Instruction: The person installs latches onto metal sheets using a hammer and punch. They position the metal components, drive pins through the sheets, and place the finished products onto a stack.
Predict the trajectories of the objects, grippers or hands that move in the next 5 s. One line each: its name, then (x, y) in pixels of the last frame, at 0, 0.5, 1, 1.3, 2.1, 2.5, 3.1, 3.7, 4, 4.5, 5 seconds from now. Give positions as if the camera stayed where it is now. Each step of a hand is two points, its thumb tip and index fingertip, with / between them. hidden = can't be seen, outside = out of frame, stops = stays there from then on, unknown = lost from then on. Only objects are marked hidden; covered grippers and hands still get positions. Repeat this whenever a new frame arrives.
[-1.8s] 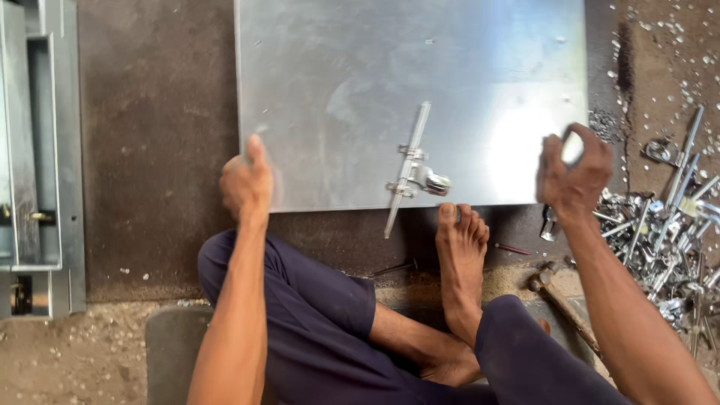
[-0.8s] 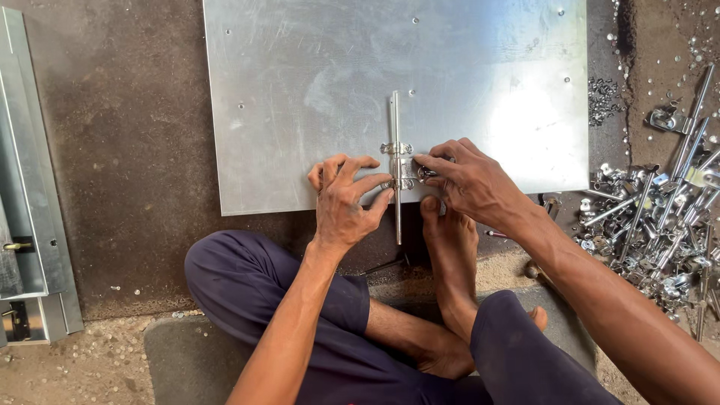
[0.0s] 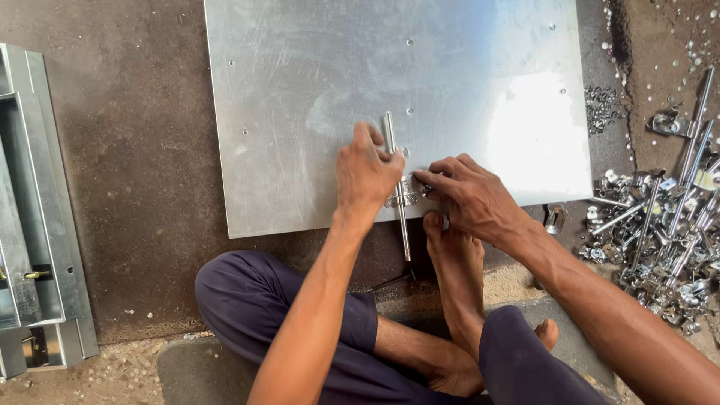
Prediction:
sliding bolt latch with hasp: (401, 187) (384, 185) (403, 189) (397, 191) stops
short red pencil: hidden hidden (519, 230) (419, 213) (402, 209) (383, 209) (395, 129) (387, 132) (389, 128) (454, 189) (413, 211)
left hand: (395, 154)/(379, 141) (391, 147)/(364, 93) (403, 197)/(390, 112) (399, 197)/(387, 113) (394, 197)/(385, 115) (395, 195)/(385, 113) (394, 198)/(387, 116) (399, 194)/(389, 120) (401, 193)/(389, 124) (399, 195)/(386, 118) (382, 171)/(382, 163)
right hand: (446, 197)/(416, 175) (455, 210)/(452, 193) (509, 243)/(510, 221) (424, 215)/(423, 200) (404, 212)/(403, 199) (390, 220)/(383, 201) (403, 127)/(403, 120) (391, 135)/(389, 125) (391, 134)/(388, 122) (459, 179)/(454, 184) (411, 222)/(405, 212)

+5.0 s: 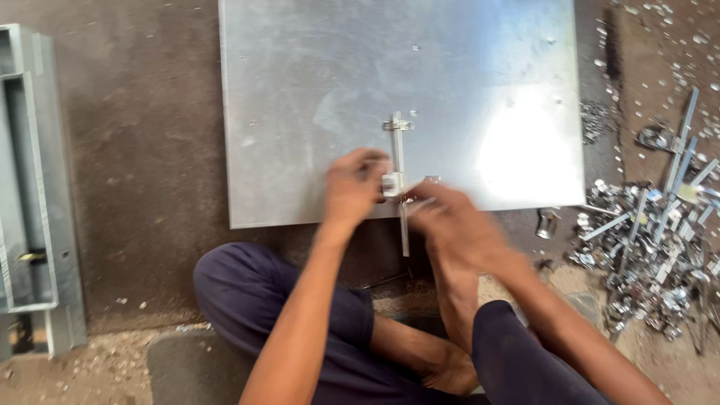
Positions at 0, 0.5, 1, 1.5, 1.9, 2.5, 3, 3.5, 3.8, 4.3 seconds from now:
galvanized metal panel: (402, 98) (402, 98) (402, 98) (402, 98) (402, 98) (402, 98) (397, 115) (420, 111) (424, 98) (422, 116)
sliding bolt latch with hasp: (401, 185) (398, 181) (400, 182) (403, 183) (395, 172) (372, 243) (361, 274) stops
short red pencil: (419, 202) (449, 200) (441, 195) (445, 182) (472, 219) (473, 229) hidden hidden hidden hidden
small metal latch staple plate: (432, 181) (432, 181) (427, 184) (429, 185) (420, 179) (472, 243) (493, 230) (514, 218) hidden hidden
wooden-handled hammer: (573, 319) (573, 319) (573, 319) (573, 319) (573, 319) (573, 319) (573, 319) (573, 319) (573, 319) (572, 304)
left hand: (388, 164)/(388, 157) (421, 198)/(417, 175) (422, 199)/(420, 183) (419, 200)/(420, 183) (399, 159)/(369, 117) (362, 262)/(386, 242) (302, 202)/(315, 206) (337, 205)/(344, 212) (357, 219)/(358, 219) (377, 276)/(376, 270)
right hand: (415, 215)/(408, 206) (449, 209)/(452, 196) (438, 208)/(438, 195) (438, 190)/(440, 177) (472, 233)/(478, 225) (477, 237)/(481, 232) (550, 184)/(539, 197) (586, 183)/(585, 211) (559, 192)/(556, 201) (547, 299)/(570, 282)

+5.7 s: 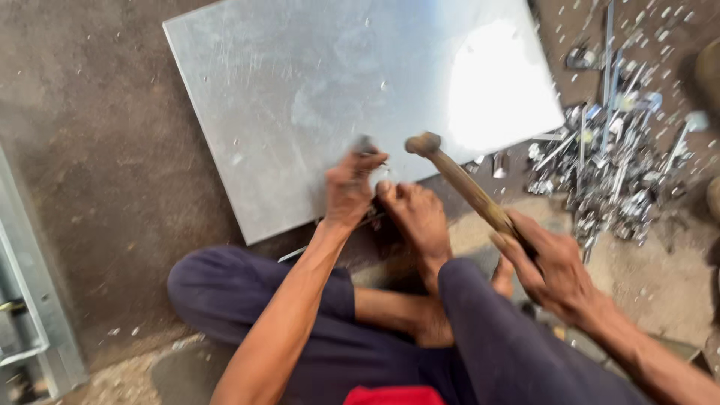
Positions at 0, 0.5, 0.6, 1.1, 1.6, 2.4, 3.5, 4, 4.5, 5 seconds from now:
wooden-handled hammer: (470, 191) (557, 203) (492, 196) (516, 179) (506, 154) (553, 164) (553, 62) (386, 159) (446, 107) (409, 139)
steel punch: (364, 152) (399, 156) (402, 157) (396, 127) (421, 121) (424, 137) (197, 188) (293, 111) (352, 114) (360, 117)
left hand: (374, 154)/(371, 133) (398, 164)/(400, 152) (399, 159)/(402, 152) (405, 139)/(405, 126) (422, 130)/(425, 113) (423, 145)/(429, 130) (209, 186)/(205, 184) (309, 114)/(312, 103) (357, 124)/(356, 114) (358, 115)/(357, 113)
right hand: (504, 241)/(499, 217) (537, 252)/(538, 241) (514, 250)/(512, 228) (517, 235)/(514, 226) (529, 216)/(530, 223) (550, 235)/(546, 222) (526, 140)/(556, 124) (438, 204)/(442, 182) (482, 181)/(482, 169) (457, 191)/(455, 174)

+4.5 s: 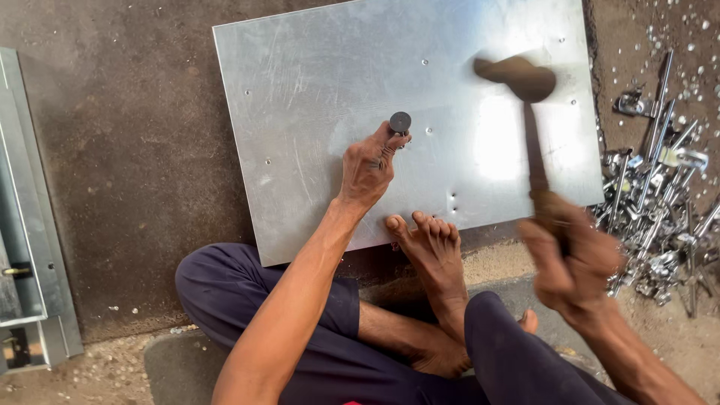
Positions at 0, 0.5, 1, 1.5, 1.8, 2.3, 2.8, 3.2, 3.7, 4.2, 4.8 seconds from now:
galvanized metal panel: (411, 124) (411, 124) (411, 124) (411, 124) (411, 124) (411, 124) (411, 124) (407, 87) (383, 91) (383, 91) (389, 89)
sliding bolt latch with hasp: (399, 233) (399, 233) (399, 233) (399, 233) (399, 233) (399, 233) (399, 233) (399, 233) (363, 260) (369, 251) (362, 251)
wooden-handled hammer: (534, 152) (471, 172) (664, 169) (523, 210) (543, 272) (549, 294) stops
steel punch: (398, 127) (407, 132) (425, 116) (380, 107) (379, 249) hidden hidden hidden hidden hidden hidden
small metal guide bracket: hidden hidden hidden hidden hidden hidden hidden (361, 260) (329, 257) (292, 252) (224, 174)
left hand: (401, 138)/(401, 128) (406, 130)/(404, 127) (429, 126)/(427, 118) (402, 116)/(404, 113) (380, 266)/(375, 260) (379, 255)/(359, 203) (361, 256)/(342, 223) (286, 209)/(299, 213) (352, 266)/(353, 243) (296, 254)/(291, 239) (210, 158)/(219, 179)
right hand: (531, 222)/(532, 208) (499, 226)/(498, 206) (573, 226)/(574, 212) (526, 259)/(529, 247) (569, 317)/(585, 295) (544, 215)/(541, 190) (609, 143)/(634, 119) (619, 159)/(603, 143) (576, 139)/(577, 128) (602, 124)/(607, 117) (605, 117)/(606, 115)

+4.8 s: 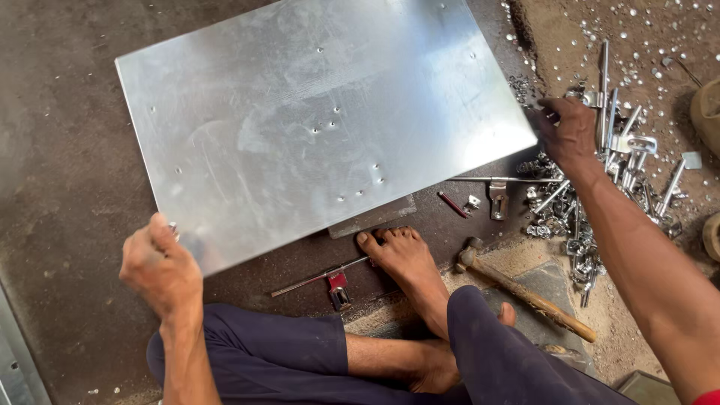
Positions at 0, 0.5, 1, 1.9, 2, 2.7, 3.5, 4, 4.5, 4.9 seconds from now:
galvanized metal panel: (324, 121) (328, 120) (323, 126) (323, 126) (323, 126) (323, 126) (311, 117) (359, 68) (271, 156) (289, 151)
small metal guide bracket: (172, 230) (188, 241) (256, 254) (387, 231) (381, 237) (367, 199) (350, 186) hidden hidden hidden
left hand: (155, 216)/(172, 234) (166, 230)/(194, 253) (244, 239)/(259, 245) (393, 250)/(393, 234) (386, 252)/(387, 239) (358, 209)/(355, 199) (301, 250)/(307, 246) (357, 276)/(424, 284) (277, 267)/(287, 253) (344, 214)/(357, 215)
right hand: (541, 112)/(543, 109) (532, 131)/(537, 132) (540, 134)/(543, 138) (404, 245)/(402, 234) (410, 241)/(411, 230) (384, 199)/(388, 188) (353, 231)/(346, 189) (428, 135)/(482, 136) (385, 216)/(376, 213) (390, 232)/(376, 214)

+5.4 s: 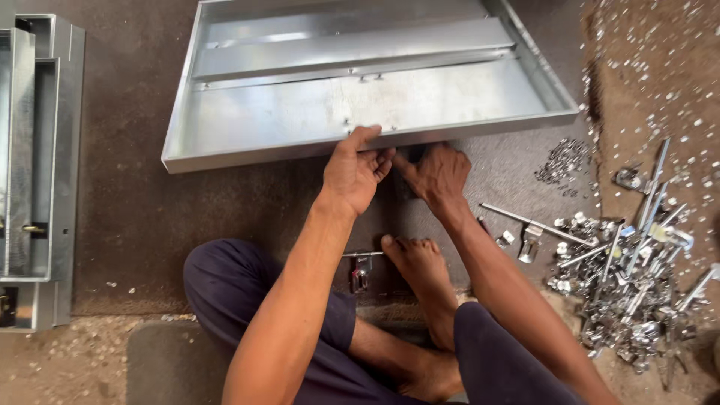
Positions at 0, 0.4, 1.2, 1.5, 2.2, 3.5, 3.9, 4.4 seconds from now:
galvanized metal panel: (362, 73) (360, 95) (359, 94) (370, 87) (367, 90) (415, 68) (427, 74) (423, 76)
wooden-handled hammer: hidden hidden (509, 273) (474, 194) (652, 299) (474, 189) (461, 192) hidden
left hand: (372, 131)/(377, 134) (394, 202)/(399, 197) (396, 187)/(381, 163) (399, 186)/(387, 166) (397, 192)/(382, 169) (394, 172)/(378, 148) (397, 177)/(395, 168) (396, 176)/(386, 159)
right hand: (393, 157)/(426, 165) (485, 184)/(491, 186) (422, 248)/(415, 229) (483, 246)/(476, 247) (500, 259)/(504, 262) (489, 240)/(485, 256) (489, 237)/(486, 245) (522, 251)/(522, 254)

